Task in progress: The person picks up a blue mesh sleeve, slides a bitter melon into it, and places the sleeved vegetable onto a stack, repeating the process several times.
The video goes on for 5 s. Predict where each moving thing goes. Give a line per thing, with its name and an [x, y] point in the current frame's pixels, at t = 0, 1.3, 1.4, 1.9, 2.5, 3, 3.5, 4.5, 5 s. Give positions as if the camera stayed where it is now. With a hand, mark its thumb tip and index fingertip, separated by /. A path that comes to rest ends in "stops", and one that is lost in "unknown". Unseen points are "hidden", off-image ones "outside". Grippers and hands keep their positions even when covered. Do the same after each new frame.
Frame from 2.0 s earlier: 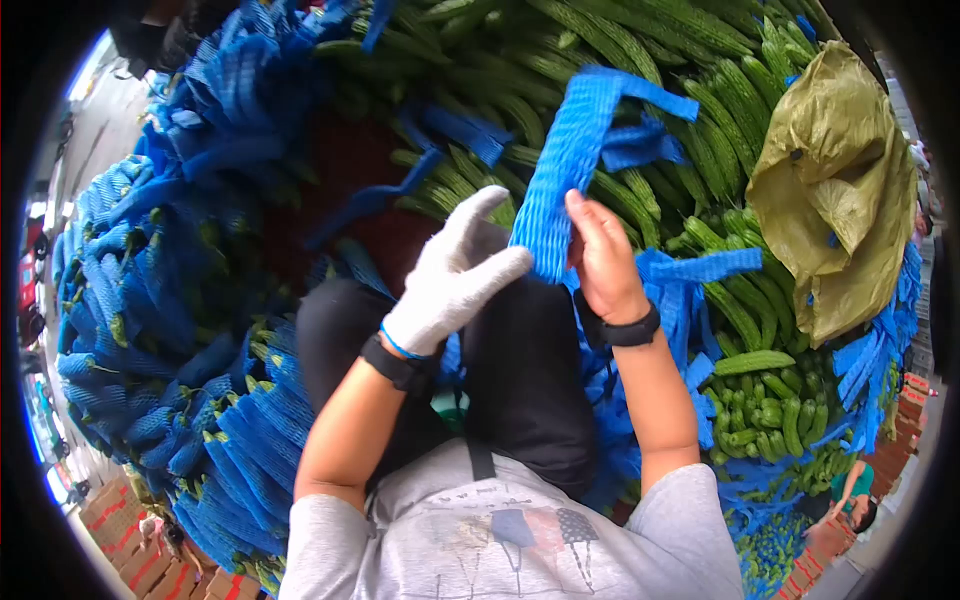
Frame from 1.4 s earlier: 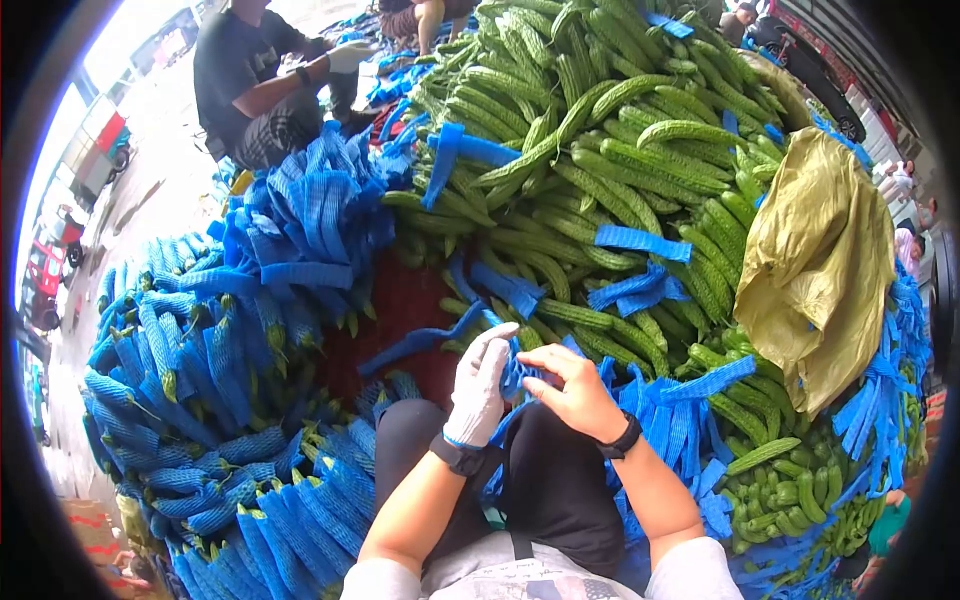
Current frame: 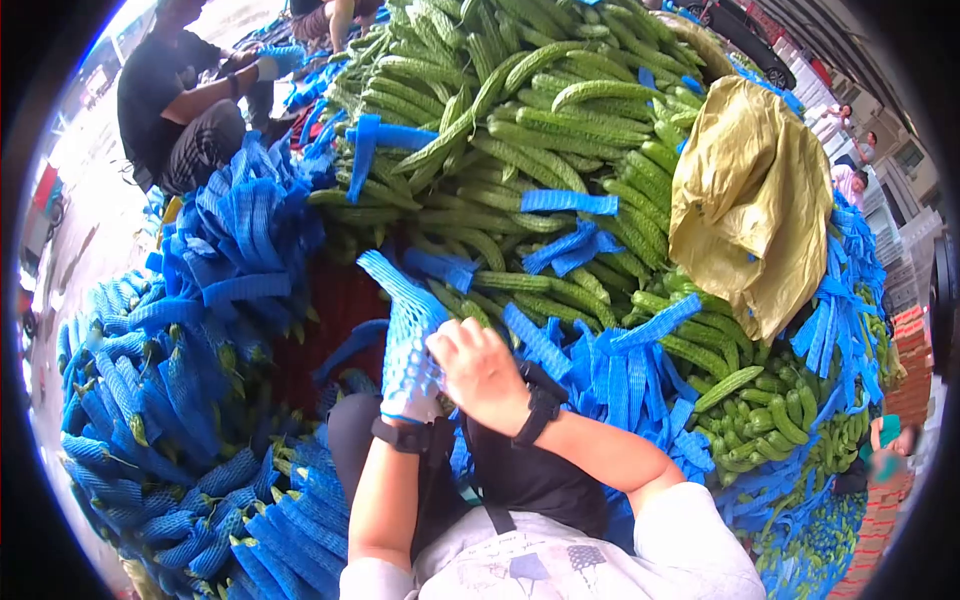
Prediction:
blue foam mesh sleeve: [408, 322] [420, 338] [439, 348] [476, 440] [499, 433] [455, 443] [466, 387] [377, 478] outside
green bitter melon: hidden [528, 277] [554, 257] [521, 292] [491, 351] [495, 367] [473, 373] [364, 466] [254, 599]
left hand: [452, 354]/[448, 342] [432, 341]/[430, 322] [448, 351]/[448, 328] [503, 406]/[501, 371] [492, 463]/[495, 432] [460, 438]/[458, 405] [431, 444]/[421, 421] [291, 536]/[305, 497] [265, 595]/[242, 582]
right hand: [443, 362]/[438, 345] [526, 294]/[522, 289] [548, 274]/[545, 262] [512, 365]/[511, 342] [524, 327]/[551, 329] [457, 377]/[471, 351] [494, 315]/[513, 292] [458, 426]/[419, 412] [383, 569]/[332, 566]

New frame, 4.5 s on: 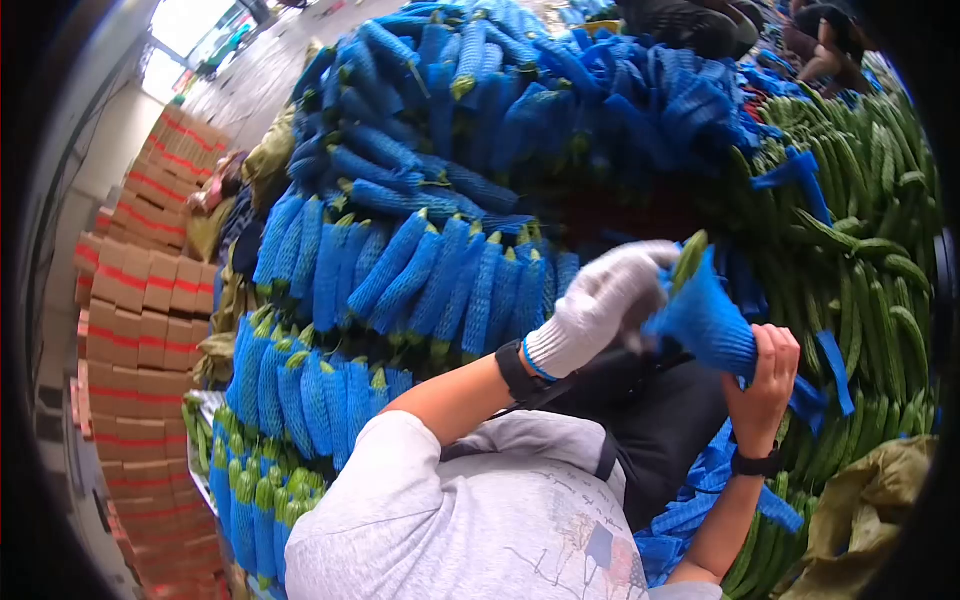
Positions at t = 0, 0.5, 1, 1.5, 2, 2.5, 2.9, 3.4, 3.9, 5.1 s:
blue foam mesh sleeve: [705, 319] [443, 259] [253, 374] [315, 238] hidden hidden hidden hidden hidden hidden
green bitter melon: [702, 304] [445, 244] [255, 366] [320, 236] hidden hidden hidden hidden hidden hidden
blue foam mesh sleeve: hidden hidden hidden [736, 403] [748, 399] [784, 389] [784, 378] [796, 501] [721, 578] [777, 286]
left hand: [644, 260]/[669, 263] [461, 254]/[450, 226] [268, 396]/[249, 375] [344, 280]/[337, 261] [766, 349]/[774, 335] [774, 400]/[786, 374] [756, 398]/[778, 369] [759, 518]/[773, 528] [720, 520]/[726, 520] [782, 301]/[785, 295]
right hand: [737, 367]/[759, 328] [601, 363]/[599, 312] [808, 386]/[811, 375] [761, 418]/[766, 411] [740, 425]/[748, 424] [774, 401]/[793, 372] [770, 423]/[791, 398] [791, 496]/[787, 507] [744, 536]/[748, 541] [738, 344]/[755, 329]

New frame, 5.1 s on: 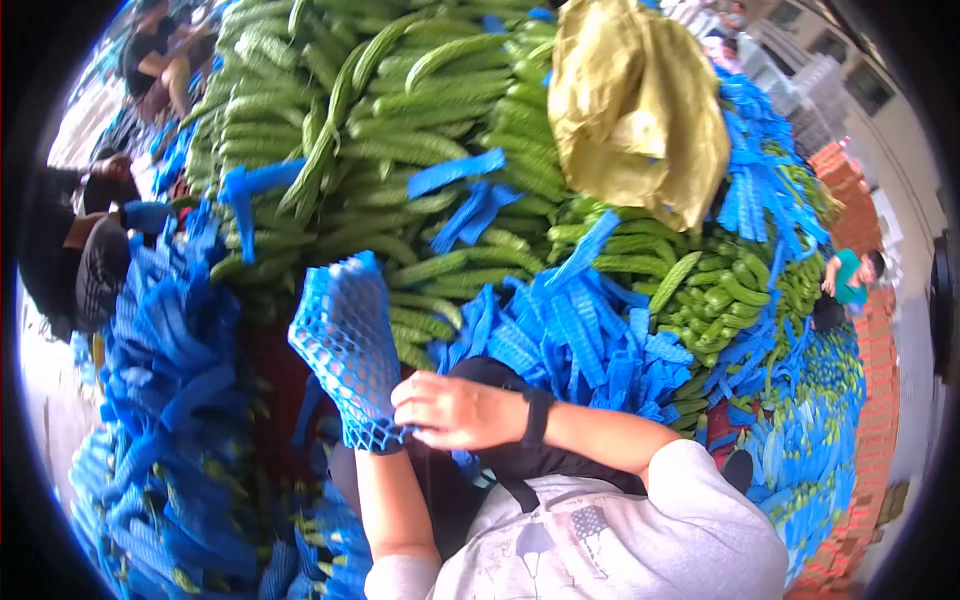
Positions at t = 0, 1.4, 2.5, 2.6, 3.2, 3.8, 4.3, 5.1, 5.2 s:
blue foam mesh sleeve: [350, 348] [418, 396] [509, 500] [505, 494] [475, 429] [444, 450] [333, 544] outside outside
green bitter melon: hidden [516, 273] [553, 356] [551, 349] [491, 359] [446, 430] [321, 531] outside outside
left hand: [368, 329]/[360, 309] [453, 345]/[451, 317] [538, 464]/[549, 432] [535, 456]/[544, 427] [491, 471]/[469, 442] [458, 518]/[416, 485] outside/[318, 589] outside outside
right hand: [420, 437]/[403, 423] [590, 279]/[584, 242] [563, 380]/[543, 334] [564, 422]/[531, 363] [486, 330]/[481, 316] [472, 400]/[470, 312] [405, 505]/[351, 508] [450, 349]/[434, 343] [450, 343]/[436, 338]

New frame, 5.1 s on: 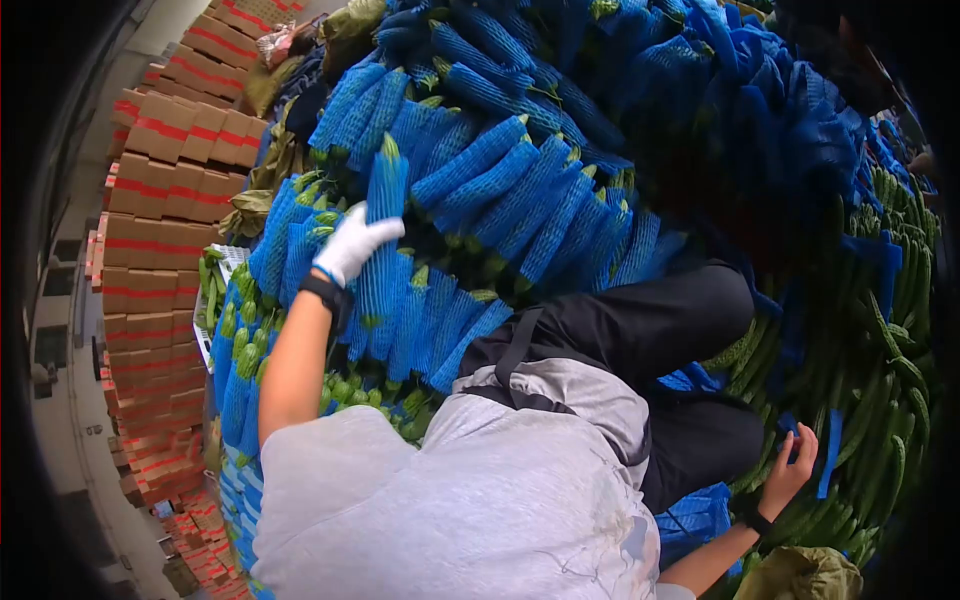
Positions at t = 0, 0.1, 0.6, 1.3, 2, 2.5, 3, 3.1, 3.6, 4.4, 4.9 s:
blue foam mesh sleeve: [382, 240] [421, 303] [470, 310] hidden hidden hidden hidden hidden hidden hidden hidden
green bitter melon: [384, 228] [423, 297] [474, 304] hidden hidden hidden hidden hidden hidden hidden hidden
blue foam mesh sleeve: hidden hidden hidden hidden [814, 434] [785, 430] [803, 434] [815, 407] [814, 362] [793, 338] [799, 353]
curved green bitter melon: hidden hidden hidden hidden hidden hidden hidden hidden [811, 432] [751, 363] [789, 400]
left hand: [403, 225]/[397, 212] [439, 302]/[434, 286] [463, 333]/[443, 320] [803, 384]/[806, 375] [790, 444]/[817, 430] [789, 414]/[799, 381] [756, 409]/[763, 401] [761, 401]/[761, 395] [799, 368]/[811, 363] [801, 344]/[819, 343] [805, 386]/[824, 370]
right hand: [794, 436]/[802, 424] [796, 437]/[801, 426] [757, 439]/[763, 434] [678, 458]/[686, 448] [813, 458]/[824, 427] [798, 436]/[799, 432] [805, 411]/[815, 415] [790, 401]/[801, 399] [753, 420]/[770, 408] [715, 352]/[732, 365] [779, 427]/[772, 419]

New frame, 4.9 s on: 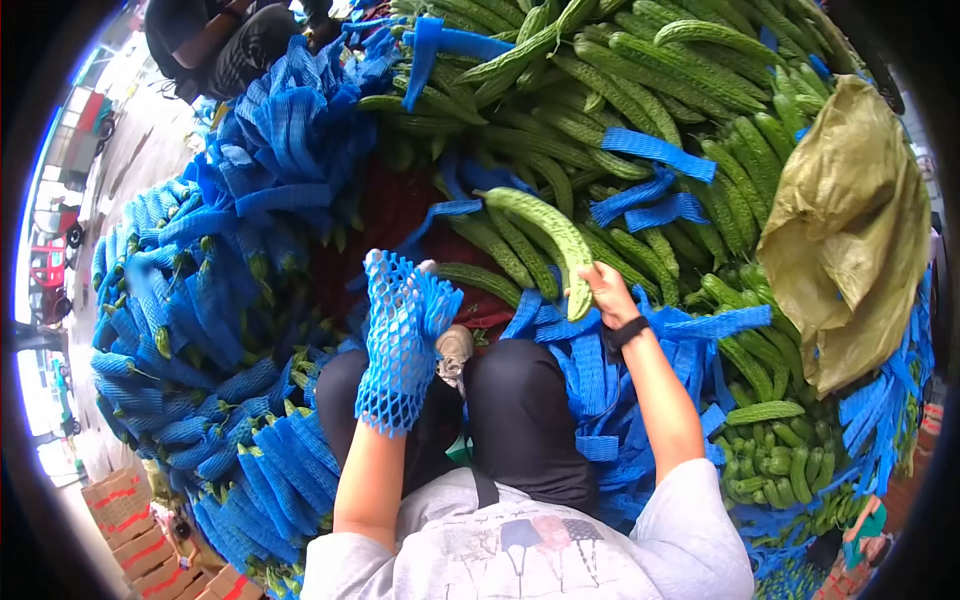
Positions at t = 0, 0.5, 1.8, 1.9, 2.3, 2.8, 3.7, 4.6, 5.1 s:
blue foam mesh sleeve: [401, 339] [463, 456] [433, 417] [428, 427] [458, 422] [429, 442] [210, 492] hidden hidden
curved green bitter melon: [558, 232] [581, 234] [469, 314] [471, 332] [478, 369] [452, 395] [211, 445] hidden hidden
left hand: [463, 310]/[450, 271] [540, 442]/[533, 380] [424, 488]/[432, 478] [422, 488]/[433, 474] [411, 502]/[416, 488] [384, 530]/[379, 508] [274, 516]/[200, 512] [246, 545]/[230, 544] [260, 413]/[254, 392]
right hand: [579, 266]/[571, 266] [554, 391]/[563, 335] [463, 373]/[487, 353] [436, 385]/[438, 371] [543, 286]/[569, 265] [479, 321]/[498, 283] [271, 559]/[226, 498] [615, 330]/[613, 317] [576, 317]/[574, 308]

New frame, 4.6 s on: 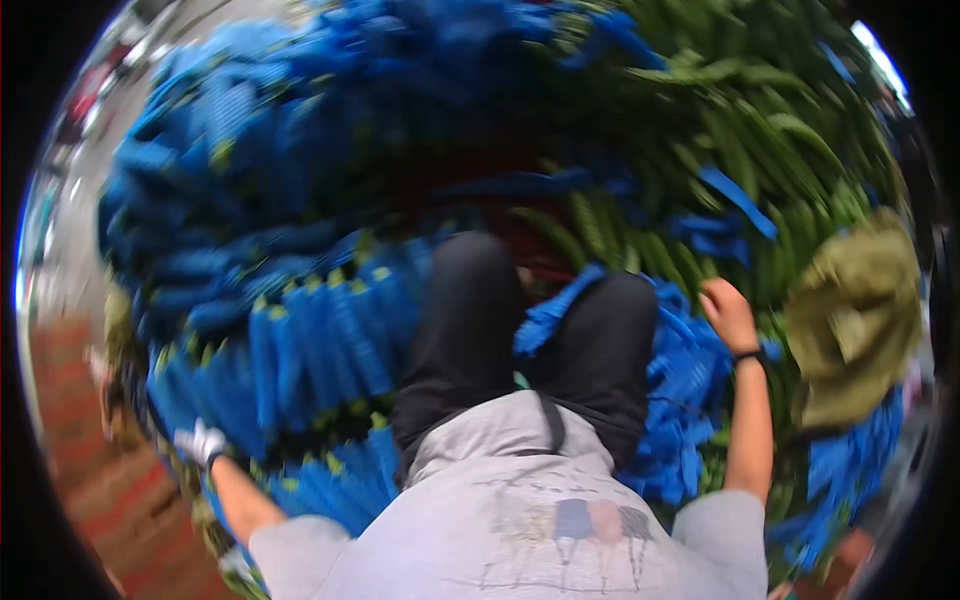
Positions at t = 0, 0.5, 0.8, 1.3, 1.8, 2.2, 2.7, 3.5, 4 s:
blue foam mesh sleeve: hidden hidden [633, 299] [720, 235] [691, 224] [642, 262] [655, 273] [608, 222] [603, 231]
left hand: [203, 425]/[184, 419] [395, 237]/[394, 214] [634, 233]/[637, 225] [683, 276]/[677, 230] [667, 262]/[654, 229] [650, 287]/[649, 241] [629, 291]/[629, 223] [613, 263]/[607, 250] [623, 193]/[639, 198]
right hand: [705, 299]/[706, 289] [635, 298]/[634, 290] [646, 309]/[646, 303] [730, 242]/[707, 226] [657, 305]/[672, 271] [643, 298]/[641, 275] [678, 256]/[672, 256] [626, 275]/[640, 260] [666, 255]/[659, 254]

